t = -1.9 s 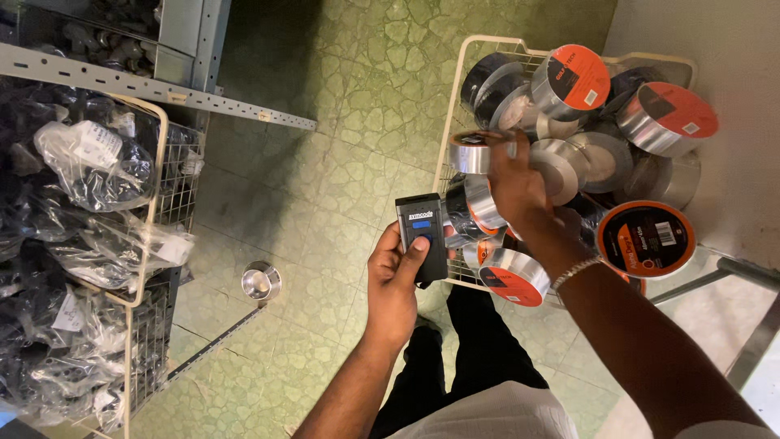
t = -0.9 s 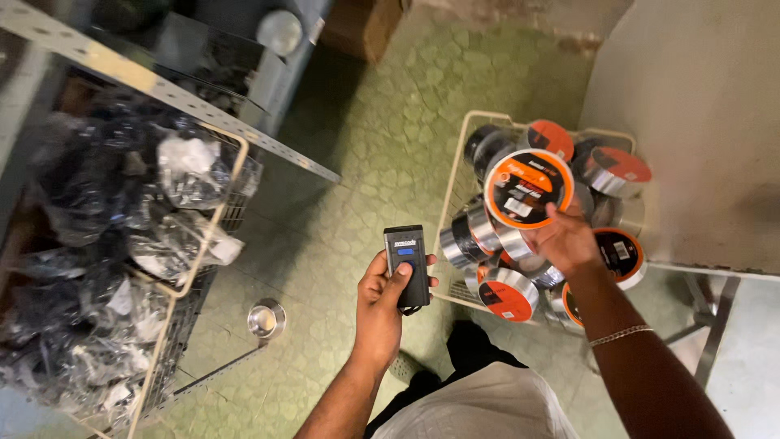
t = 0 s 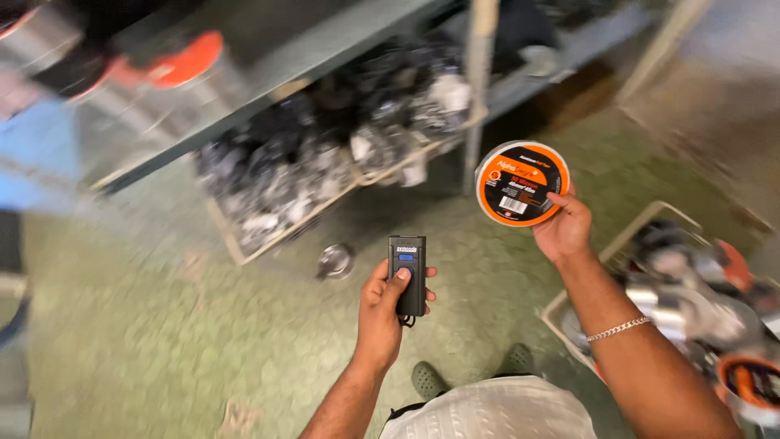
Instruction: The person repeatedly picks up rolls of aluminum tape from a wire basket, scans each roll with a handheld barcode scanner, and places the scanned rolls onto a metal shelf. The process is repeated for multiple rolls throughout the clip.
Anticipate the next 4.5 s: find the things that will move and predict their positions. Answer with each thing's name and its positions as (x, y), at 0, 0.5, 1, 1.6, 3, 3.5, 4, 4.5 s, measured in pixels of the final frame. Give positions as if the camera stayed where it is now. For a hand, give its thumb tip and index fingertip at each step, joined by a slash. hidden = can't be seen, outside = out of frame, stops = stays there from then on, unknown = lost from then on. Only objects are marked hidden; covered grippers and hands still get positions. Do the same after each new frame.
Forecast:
black handheld barcode scanner: (407, 276) (313, 316) (377, 290) (395, 290) (269, 283) (258, 309) stops
foil tape roll with black and orange label: (523, 184) (370, 205) (378, 212) (386, 221) (188, 49) (177, 40) (192, 54) (189, 50)
left hand: (407, 271)/(418, 259) (309, 312)/(323, 299) (374, 284)/(383, 282) (395, 281)/(402, 287) (268, 285)/(269, 269) (257, 307)/(253, 296) (260, 302)/(256, 292) (259, 309)/(257, 299)
right hand: (549, 198)/(552, 173) (407, 201)/(400, 179) (408, 209)/(399, 186) (411, 219)/(405, 194) (215, 30)/(226, 34) (188, 18)/(210, 23) (213, 19)/(235, 45) (215, 11)/(237, 44)

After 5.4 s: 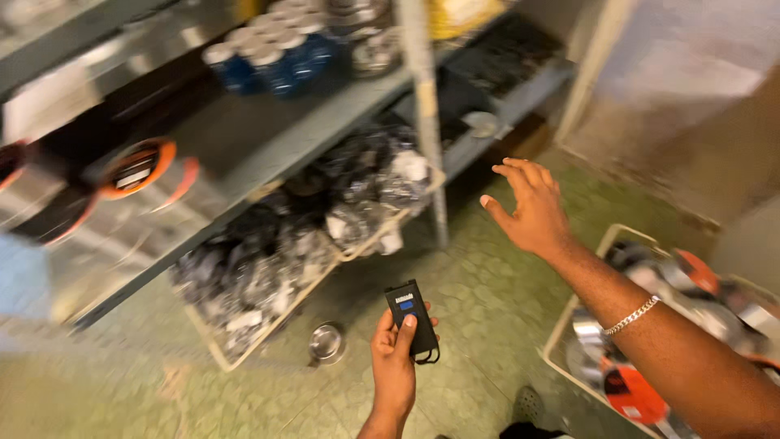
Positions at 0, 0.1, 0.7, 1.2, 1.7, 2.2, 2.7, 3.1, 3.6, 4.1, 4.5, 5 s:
black handheld barcode scanner: (411, 317) (429, 311) (567, 273) (606, 273) (602, 291) (621, 293) (622, 280) (617, 277) (627, 259) (603, 254) (465, 290) (333, 384)
foil tape roll with orange Gulf Tech label: hidden hidden (660, 331) (660, 331) (660, 331) (647, 345) (648, 335) (695, 328) (763, 294) (743, 253) (553, 227) (387, 281)
left hand: (412, 317)/(415, 302) (431, 310)/(433, 296) (572, 269)/(568, 266) (610, 270)/(606, 269) (609, 289)/(605, 290) (629, 292)/(624, 292) (629, 278)/(623, 280) (624, 273)/(617, 275) (635, 255)/(629, 255) (607, 249)/(603, 247) (467, 285)/(468, 279) (330, 379)/(335, 364)
right hand: (486, 198)/(496, 169) (513, 201)/(523, 172) (683, 257)/(697, 240) (662, 305)/(677, 291) (636, 356)/(670, 340) (680, 373)/(661, 383) (670, 361)/(644, 360) (708, 351)/(686, 340) (768, 322)/outside (757, 279)/(756, 258) (576, 242)/(572, 221) (411, 281)/(396, 258)

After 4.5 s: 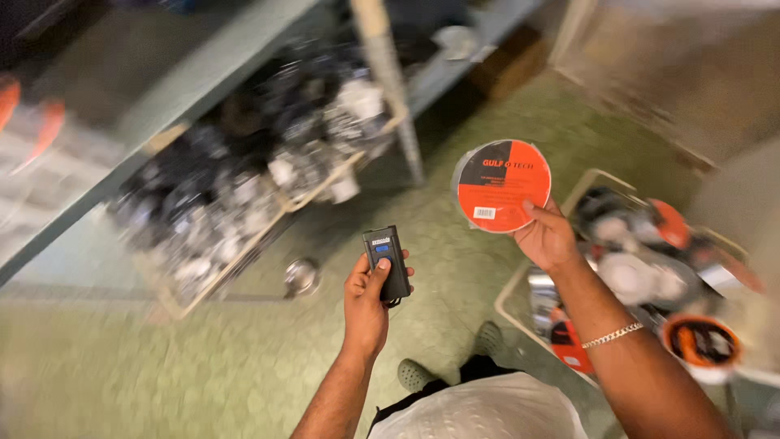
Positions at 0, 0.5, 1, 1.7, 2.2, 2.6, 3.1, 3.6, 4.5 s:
black handheld barcode scanner: (386, 263) (241, 359) (286, 362) (305, 359) (254, 356) (191, 356) (173, 375) (173, 392) (163, 398)
foil tape roll with orange Gulf Tech label: (502, 185) (310, 247) (284, 264) (306, 270) (297, 266) (231, 238) outside outside outside
left hand: (386, 259)/(393, 250) (236, 356)/(246, 338) (281, 355)/(293, 350) (303, 350)/(314, 351) (256, 355)/(253, 339) (186, 361)/(193, 341) (159, 378)/(167, 357) (161, 396)/(163, 381) (147, 402)/(160, 380)
right hand: (528, 202)/(526, 178) (341, 245)/(328, 218) (315, 255)/(305, 231) (335, 264)/(328, 240) (323, 256)/(315, 239) (259, 220)/(252, 217) outside outside/(18, 52) (61, 208)/(54, 169)

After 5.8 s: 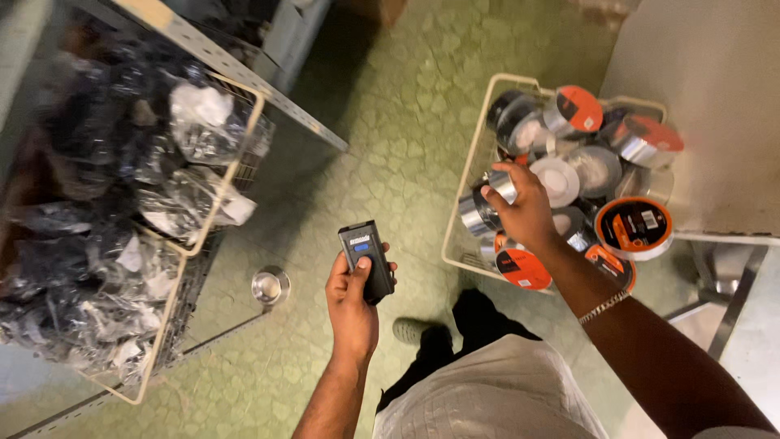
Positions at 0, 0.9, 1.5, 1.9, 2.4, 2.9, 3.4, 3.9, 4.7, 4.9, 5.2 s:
black handheld barcode scanner: (367, 260) (454, 221) (443, 230) (439, 234) (413, 231) (354, 252) (233, 355) outside outside outside outside
foil tape roll with black and orange label: (500, 189) (503, 190) (525, 208) (535, 212) (533, 188) (514, 176) (366, 216) (253, 289) (235, 316) (204, 328) (221, 297)
left hand: (366, 259)/(371, 245) (457, 218)/(460, 217) (446, 225)/(445, 220) (441, 229)/(440, 222) (413, 227)/(417, 213) (352, 250)/(358, 232) (227, 356)/(234, 333) outside/(158, 438) outside outside outside/(158, 437)
right hand: (487, 191)/(493, 169) (512, 179)/(486, 165) (526, 210)/(509, 184) (535, 218)/(526, 193) (543, 165)/(549, 151) (531, 146)/(529, 149) (368, 182)/(371, 181) (271, 284)/(256, 271) (258, 305)/(240, 298) (231, 317)/(200, 293) (224, 270)/(217, 275)

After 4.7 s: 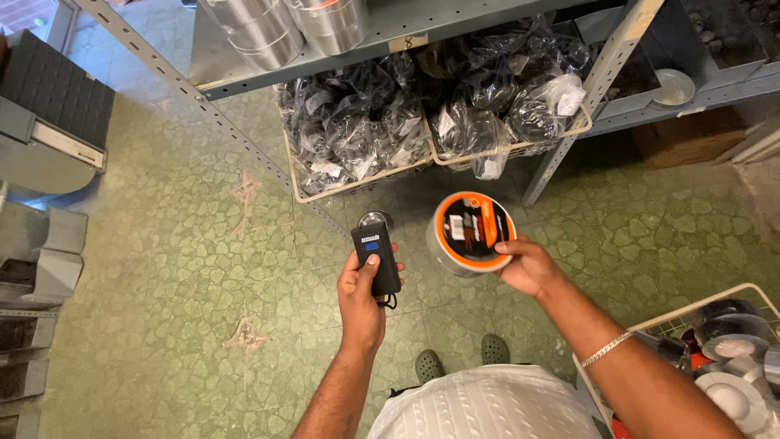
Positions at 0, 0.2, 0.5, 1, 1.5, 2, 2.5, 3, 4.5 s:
black handheld barcode scanner: (377, 259) (383, 260) (405, 260) (429, 269) (443, 292) (440, 292) (437, 284) (410, 249) (311, 266)
foil tape roll with black and orange label: (472, 232) (472, 219) (496, 214) (479, 205) (456, 217) (451, 222) (456, 217) (462, 202) outside
left hand: (375, 256)/(382, 246) (384, 255)/(390, 245) (402, 257)/(408, 247) (427, 262)/(432, 256) (446, 284)/(452, 289) (444, 284)/(449, 290) (441, 279)/(446, 277) (412, 248)/(412, 235) (308, 261)/(308, 250)
right hand: (498, 243)/(482, 226) (500, 233)/(488, 198) (527, 203)/(503, 200) (506, 188)/(492, 179) (474, 207)/(475, 184) (467, 213)/(467, 190) (473, 205)/(472, 185) (482, 184)/(474, 181) outside

